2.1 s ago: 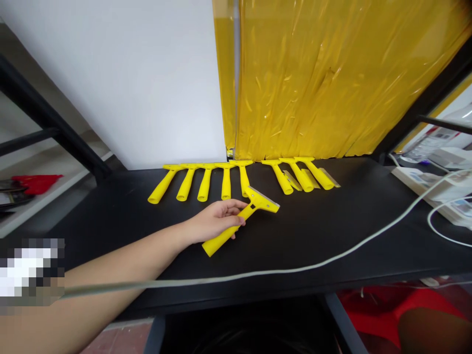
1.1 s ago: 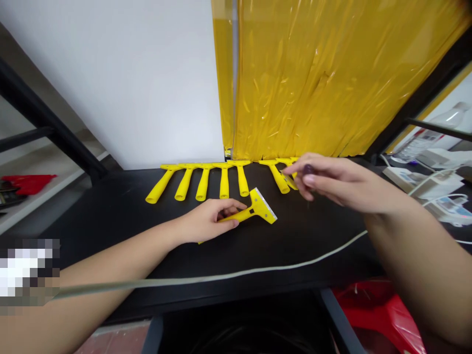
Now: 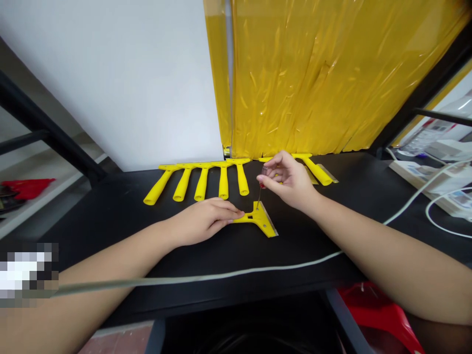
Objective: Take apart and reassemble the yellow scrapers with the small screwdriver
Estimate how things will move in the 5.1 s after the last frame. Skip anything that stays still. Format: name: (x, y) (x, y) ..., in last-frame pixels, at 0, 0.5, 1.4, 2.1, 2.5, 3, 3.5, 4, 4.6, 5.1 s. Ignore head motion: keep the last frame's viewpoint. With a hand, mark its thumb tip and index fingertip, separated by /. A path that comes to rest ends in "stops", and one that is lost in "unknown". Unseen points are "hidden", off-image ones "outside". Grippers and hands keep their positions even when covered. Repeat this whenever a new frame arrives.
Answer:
right hand: (257, 179)/(267, 170) (258, 180)/(269, 174) (257, 177)/(272, 177) (260, 174)/(260, 172) (261, 164)/(264, 172) (263, 161)/(264, 173) (268, 156)/(266, 173) (267, 156)/(266, 169) (264, 166)/(267, 171) (265, 161)/(268, 175)

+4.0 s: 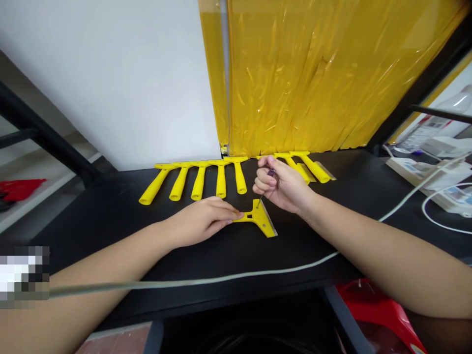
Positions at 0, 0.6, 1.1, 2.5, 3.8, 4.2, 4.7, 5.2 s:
small screwdriver: (265, 185) (261, 188) (262, 186) (270, 208) (266, 207) stops
right hand: (264, 154)/(263, 167) (261, 163)/(264, 169) (262, 159)/(265, 173) (271, 192)/(280, 201) (267, 191)/(267, 204) (268, 186)/(268, 197) (263, 179)/(266, 195) (263, 182)/(267, 196)

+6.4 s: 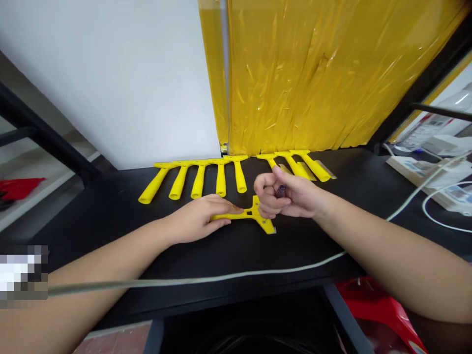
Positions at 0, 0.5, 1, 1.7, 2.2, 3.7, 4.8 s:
yellow scraper: (236, 215) (236, 213) (237, 211) (237, 212) (225, 195) (218, 186) (219, 189)
small screwdriver: (279, 194) (279, 175) (272, 185) (271, 184) (270, 198) (276, 184) (273, 203)
yellow clamp plate with metal blade: hidden (269, 224) (267, 223) (267, 223) (263, 218) (263, 216) (264, 206)
left hand: (230, 222)/(245, 214) (230, 219)/(243, 210) (230, 217)/(246, 210) (227, 216)/(243, 212) (219, 202)/(226, 195) (213, 194)/(219, 185) (215, 195)/(221, 188)
right hand: (270, 164)/(264, 195) (261, 181)/(267, 183) (256, 204)/(258, 195) (261, 194)/(260, 194) (259, 214)/(263, 212) (261, 197)/(262, 197) (269, 210)/(263, 211)

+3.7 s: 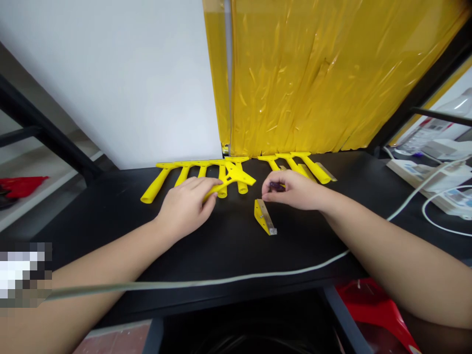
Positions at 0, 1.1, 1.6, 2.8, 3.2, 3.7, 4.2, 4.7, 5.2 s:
yellow scraper: (220, 187) (220, 190) (221, 190) (233, 186) (244, 168) (258, 164) (260, 176) stops
small screwdriver: (277, 186) (274, 204) hidden (286, 172) (285, 174) stops
yellow clamp plate with metal blade: (264, 217) (265, 207) (266, 183) (272, 179) stops
left hand: (215, 194)/(221, 186) (216, 196)/(222, 189) (217, 197)/(223, 190) (225, 199)/(239, 190) (243, 174)/(248, 168) (265, 172)/(260, 171) (265, 176)/(263, 173) (264, 191)/(265, 177) (262, 189)/(260, 173)
right hand: (262, 199)/(263, 198) (270, 212)/(264, 213) (273, 186)/(269, 189) (283, 176)/(280, 175) (282, 182)/(282, 179) (282, 183)/(285, 183) (283, 183)/(285, 183) (283, 187)/(283, 182) (281, 185)/(281, 178)

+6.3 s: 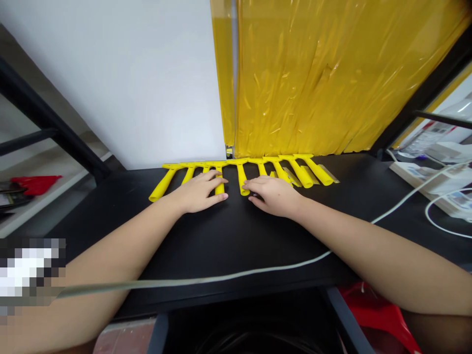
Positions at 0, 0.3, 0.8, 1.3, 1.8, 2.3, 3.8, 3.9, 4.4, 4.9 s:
yellow scraper: (164, 182) (164, 183) (164, 182) (160, 179) (158, 175) (153, 181) hidden (154, 176) (152, 179) (147, 190)
yellow scraper: (188, 176) (189, 174) (189, 172) (183, 172) (175, 170) (171, 173) hidden (167, 173) (169, 176) (165, 190)
yellow scraper: (206, 170) (202, 171) (200, 171) (194, 178) (187, 183) (184, 173) hidden (180, 183) (178, 189) (177, 189)
yellow scraper: (220, 182) (216, 182) (215, 182) (214, 182) (214, 182) (213, 183) hidden (203, 181) (203, 186) (203, 186)
yellow scraper: (242, 177) (240, 179) (240, 179) (240, 179) (240, 179) (240, 179) (240, 179) (240, 180) (241, 181) (239, 188)
left hand: (228, 196)/(228, 183) (225, 196)/(224, 181) (218, 186)/(216, 172) (212, 187)/(211, 171) (203, 188)/(201, 172) (212, 189)/(216, 171) unknown
right hand: (252, 197)/(243, 191) (251, 200)/(241, 193) (252, 201)/(240, 191) (252, 202)/(240, 192) (253, 202)/(241, 193) (252, 202)/(240, 193) (253, 203)/(241, 193) (253, 203)/(241, 194) (253, 205)/(241, 196) (252, 214)/(239, 207)

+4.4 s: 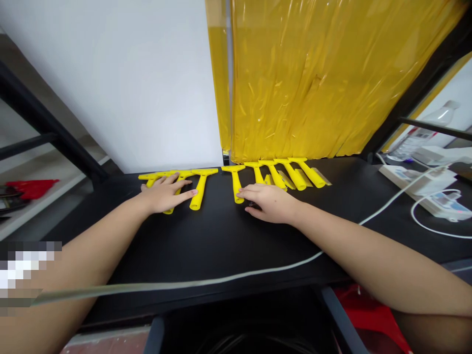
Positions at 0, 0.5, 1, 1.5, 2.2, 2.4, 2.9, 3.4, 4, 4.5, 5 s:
yellow scraper: (149, 183) (144, 194) stops
yellow scraper: (166, 180) (162, 193) stops
yellow scraper: (237, 184) (234, 191) (234, 200) stops
left hand: (196, 192)/(189, 181) (232, 192)/(233, 183) (233, 212)/(234, 202) (216, 225)/(202, 226) (218, 228)/(202, 227) (217, 231)/(203, 227) (218, 233)/(209, 229) (222, 233)/(220, 226) (221, 235)/(222, 224) (220, 236)/(222, 225) (220, 235)/(222, 229)
right hand: (248, 208)/(237, 199) (247, 217)/(234, 210) (254, 235)/(247, 221) (266, 247)/(260, 235) (269, 254)/(263, 242) (270, 254)/(265, 243) (270, 247)/(266, 237) (269, 242)/(266, 234) (268, 244)/(264, 236) (269, 244)/(264, 237) (268, 235)/(263, 229)

